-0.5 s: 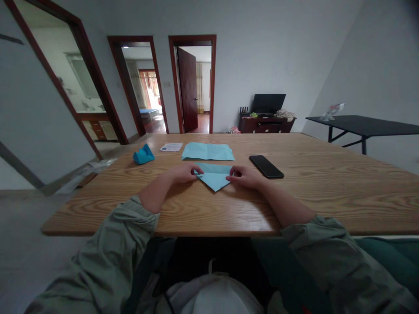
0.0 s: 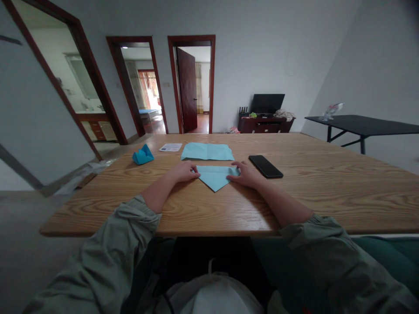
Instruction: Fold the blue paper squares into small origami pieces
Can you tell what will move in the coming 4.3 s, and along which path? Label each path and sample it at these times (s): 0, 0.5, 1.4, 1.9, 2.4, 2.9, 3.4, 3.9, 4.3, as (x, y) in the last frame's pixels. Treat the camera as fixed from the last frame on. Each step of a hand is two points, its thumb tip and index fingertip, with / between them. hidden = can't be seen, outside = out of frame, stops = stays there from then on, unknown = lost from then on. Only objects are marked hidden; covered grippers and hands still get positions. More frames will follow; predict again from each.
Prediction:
light blue folded origami paper: (215, 176) (215, 177) (216, 182) (215, 182) (216, 159) (217, 160) (217, 162) (217, 163) (215, 171)
left hand: (200, 175)/(197, 174) (199, 176)/(202, 163) (203, 184)/(202, 174) (203, 181)/(199, 178) (198, 160)/(201, 158) (199, 159)/(201, 156) (199, 163)/(201, 161) (198, 165)/(204, 162) (199, 179)/(203, 177)
right hand: (228, 178)/(233, 165) (231, 177)/(233, 168) (229, 180)/(230, 174) (229, 180)/(230, 175) (238, 160)/(237, 159) (238, 160)/(236, 160) (236, 164)/(235, 164) (235, 165)/(231, 160) (236, 178)/(231, 165)

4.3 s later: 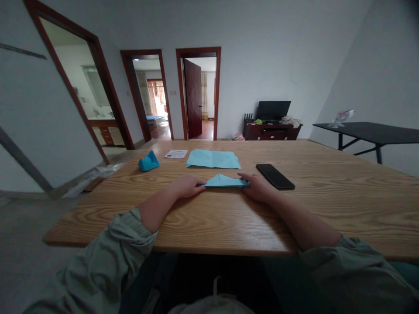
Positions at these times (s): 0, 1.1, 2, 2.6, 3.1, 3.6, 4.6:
light blue folded origami paper: (222, 181) (219, 185) (219, 185) (219, 185) (218, 184) (219, 184) (226, 192)
left hand: (204, 190)/(209, 187) (203, 190)/(206, 185) (205, 192)/(205, 193) (204, 191)/(201, 192) (213, 198)/(211, 187) (210, 191)/(211, 177) (210, 196)/(216, 181)
right hand: (244, 189)/(238, 175) (239, 187)/(241, 184) (240, 192)/(238, 188) (240, 195)/(240, 194) (229, 201)/(230, 186) (234, 189)/(232, 181) (235, 184)/(232, 178)

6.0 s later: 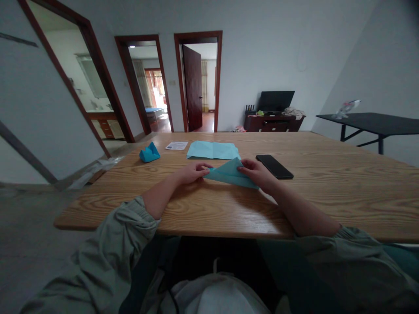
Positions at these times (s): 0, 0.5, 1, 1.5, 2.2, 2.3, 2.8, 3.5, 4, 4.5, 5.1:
light blue folded origami paper: (230, 174) (230, 174) (230, 175) (230, 174) (230, 173) (230, 172) (225, 174) (224, 172) (223, 169) (218, 173) (223, 150)
left hand: (210, 172)/(212, 170) (210, 174)/(205, 171) (210, 177)/(205, 173) (211, 177)/(208, 176) (211, 174)/(212, 177) (212, 175)/(213, 178) (202, 174)/(206, 173) (206, 173)/(203, 174) (207, 172)/(206, 168) (214, 181)/(213, 179) (220, 157)/(218, 155)
right hand: (238, 168)/(236, 168) (238, 169)/(236, 168) (239, 169)/(236, 168) (239, 169)/(237, 168) (239, 167)/(237, 166) (239, 166)/(237, 166) (240, 170)/(238, 171) (239, 175)/(241, 176) (237, 180)/(240, 180) (234, 178)/(235, 178) (241, 150)/(243, 143)

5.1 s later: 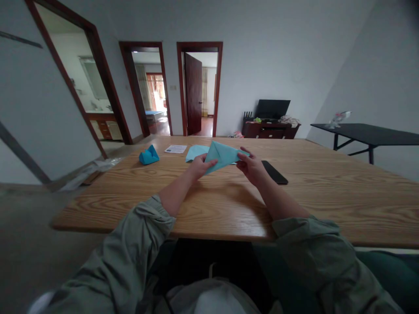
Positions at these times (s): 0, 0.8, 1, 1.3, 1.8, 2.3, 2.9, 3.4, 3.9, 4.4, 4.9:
light blue folded origami paper: (221, 155) (223, 161) (222, 162) (217, 169) (223, 169) (227, 170) (228, 165) (225, 162) (223, 167) stops
left hand: (218, 161)/(217, 159) (222, 168)/(222, 161) (222, 167)/(222, 160) (220, 163)/(220, 156) (223, 167)/(220, 162) (225, 171)/(219, 151) (216, 165)/(213, 155) (226, 169)/(226, 161) (224, 168)/(225, 161) (223, 167)/(223, 158) (221, 170)/(221, 159)
right hand: (239, 155)/(241, 149) (223, 166)/(223, 170) (222, 167)/(220, 169) (221, 168)/(222, 164) (222, 168)/(221, 163) (223, 169)/(221, 165) (230, 161)/(227, 160) (228, 161)/(222, 160) (224, 165)/(219, 160) (222, 166)/(222, 162) (220, 170)/(220, 164)

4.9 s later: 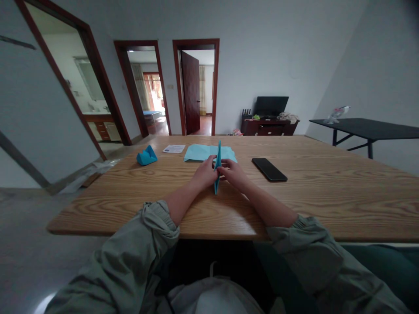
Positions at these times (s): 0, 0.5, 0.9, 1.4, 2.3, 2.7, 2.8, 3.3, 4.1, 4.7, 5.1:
light blue folded origami paper: (218, 167) (219, 164) (228, 160) (219, 167) (221, 172) (219, 172) (220, 172) (216, 178) stops
left hand: (219, 169)/(218, 158) (212, 168)/(214, 159) (220, 167)/(222, 160) (207, 162)/(210, 152) (212, 172)/(219, 161) (211, 168)/(209, 167) (210, 170)/(209, 169) (201, 176)/(207, 174) (222, 181)/(220, 171) (223, 188)/(221, 174) (223, 189)/(222, 174)
right hand: (218, 168)/(218, 163) (223, 169)/(223, 167) (222, 165)/(222, 168) (229, 164)/(230, 169) (227, 173)/(225, 173) (227, 173)/(225, 172) (228, 173)/(225, 171) (232, 176)/(220, 171) (228, 176)/(225, 171) (232, 178)/(227, 172) (221, 180)/(218, 171)

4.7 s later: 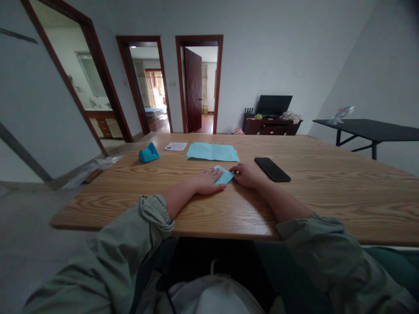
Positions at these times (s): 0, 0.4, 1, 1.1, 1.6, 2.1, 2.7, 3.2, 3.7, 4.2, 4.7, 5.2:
left hand: (227, 187)/(224, 173) (227, 188)/(226, 173) (222, 178)/(213, 167) (219, 177)/(211, 166) (209, 172)/(210, 165) (225, 184)/(225, 174) (215, 187)/(224, 174) (216, 179)/(222, 176) (212, 175)/(215, 168) (210, 173)/(215, 165) (216, 176)/(217, 173) (216, 176)/(218, 173)
right hand: (236, 177)/(230, 171) (224, 179)/(221, 169) (224, 177)/(223, 168) (225, 177)/(224, 168) (232, 171)/(229, 167) (233, 171)/(229, 168) (233, 172)/(228, 166) (229, 181)/(224, 175) (227, 172)/(230, 180) (229, 173)/(228, 173) (229, 176)/(224, 174) (225, 176)/(224, 173)

